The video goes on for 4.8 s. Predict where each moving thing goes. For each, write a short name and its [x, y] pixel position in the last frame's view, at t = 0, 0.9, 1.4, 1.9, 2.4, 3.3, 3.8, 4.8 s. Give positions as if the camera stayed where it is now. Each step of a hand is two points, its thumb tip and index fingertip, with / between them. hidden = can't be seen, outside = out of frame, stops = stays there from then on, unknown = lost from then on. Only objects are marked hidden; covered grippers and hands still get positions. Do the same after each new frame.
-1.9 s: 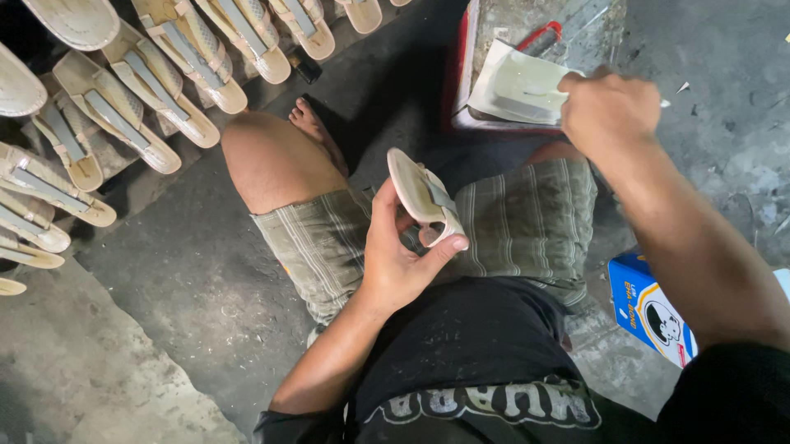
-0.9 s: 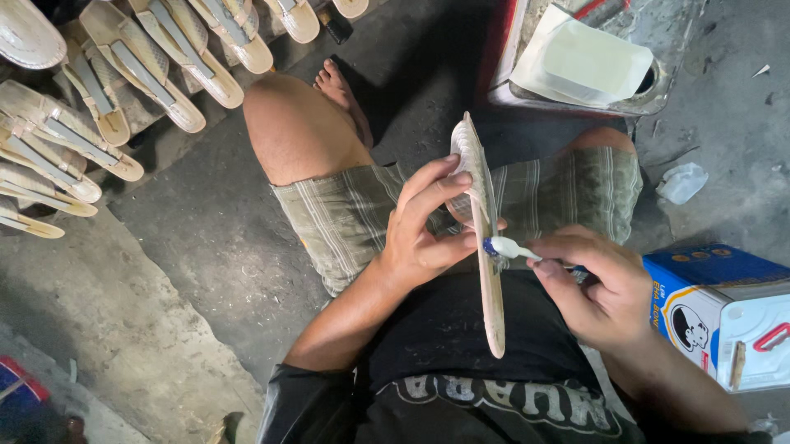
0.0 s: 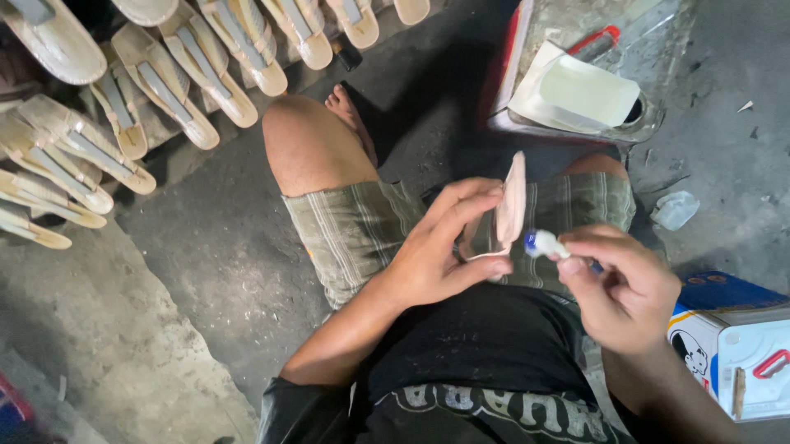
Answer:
white and blue toothbrush: [567, 254] [570, 218] [567, 248] [744, 248] [647, 269] [613, 260] [643, 118] [544, 234]
beige slide sandal with woven band: [510, 210] [506, 243] [506, 246] [480, 224] [485, 230] [502, 263] [476, 219] [507, 205]
left hand: [502, 268]/[494, 202] [487, 272]/[506, 209] [491, 263]/[505, 207] [438, 192]/[498, 184] [438, 204]/[505, 212] [454, 238]/[496, 232] [436, 202]/[474, 211] [484, 232]/[496, 233]
right hand: [563, 258]/[567, 241] [576, 222]/[586, 212] [572, 249]/[578, 243] [756, 271]/[741, 244] [569, 283]/[566, 257] [570, 285]/[561, 267] [646, 140]/[658, 123] [547, 245]/[550, 227]

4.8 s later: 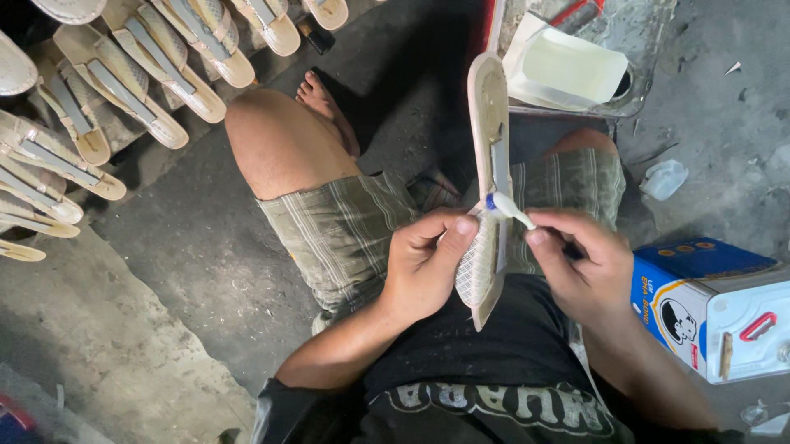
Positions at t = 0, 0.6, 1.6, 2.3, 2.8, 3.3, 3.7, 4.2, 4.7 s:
white and blue toothbrush: [530, 224] [547, 217] [643, 128] [545, 258] [555, 277] [554, 232] [569, 125] [613, 120] [669, 144]
beige slide sandal with woven band: [490, 197] [491, 207] [452, 174] [483, 192] [489, 199] [503, 212] [484, 218] [503, 188] [608, 196]
left hand: [467, 227]/[480, 227] [471, 239]/[485, 242] [448, 220]/[456, 196] [480, 261]/[492, 230] [475, 256]/[490, 224] [480, 270]/[496, 236] [519, 252]/[530, 210] [525, 312]/[501, 236] [549, 262]/[651, 155]
right hand: [534, 235]/[536, 217] [555, 225]/[559, 213] [649, 131]/[648, 122] [551, 258]/[554, 243] [557, 271]/[564, 260] [554, 235]/[559, 222] [547, 186]/[525, 165] [583, 177]/[571, 134] [631, 168]/[615, 134]

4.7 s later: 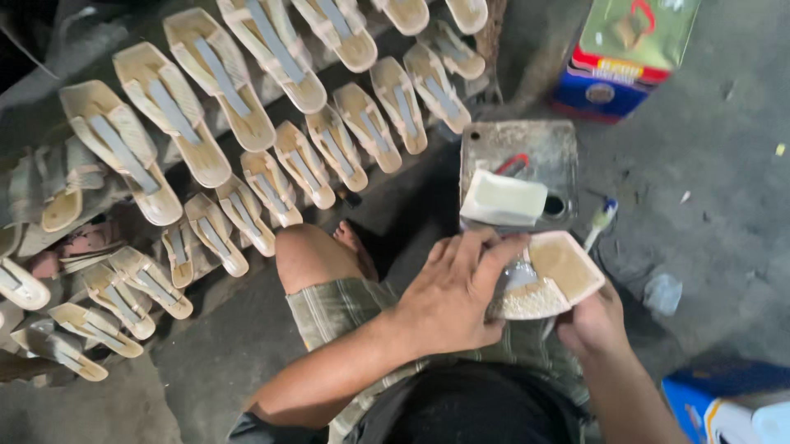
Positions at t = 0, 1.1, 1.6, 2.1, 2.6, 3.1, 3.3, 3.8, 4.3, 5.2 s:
white and blue toothbrush: [589, 243] hidden hidden hidden [541, 250] [525, 251] [525, 199] [549, 206] [471, 291] [472, 295]
beige sandal with woven band and thin strap: hidden hidden hidden hidden [462, 202] [406, 266] [407, 290] [395, 255] [416, 259] [415, 259]
right hand: [566, 261]/[551, 240] [638, 348]/[679, 350] unknown

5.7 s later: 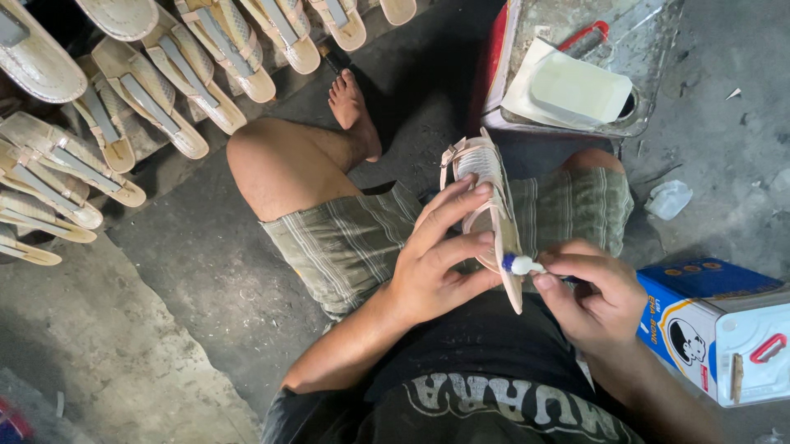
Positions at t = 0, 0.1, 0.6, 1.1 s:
white and blue toothbrush: [543, 269] [549, 269] [547, 293] [562, 263]
beige sandal with woven band and thin strap: [491, 217] [497, 225] [511, 245] [519, 268]
left hand: [512, 279]/[490, 234] [514, 286]/[491, 232] [516, 302]/[492, 211] [515, 329]/[505, 218]
right hand: [540, 274]/[551, 262] [546, 275]/[557, 263] [548, 291]/[561, 280] [564, 264]/[577, 253]

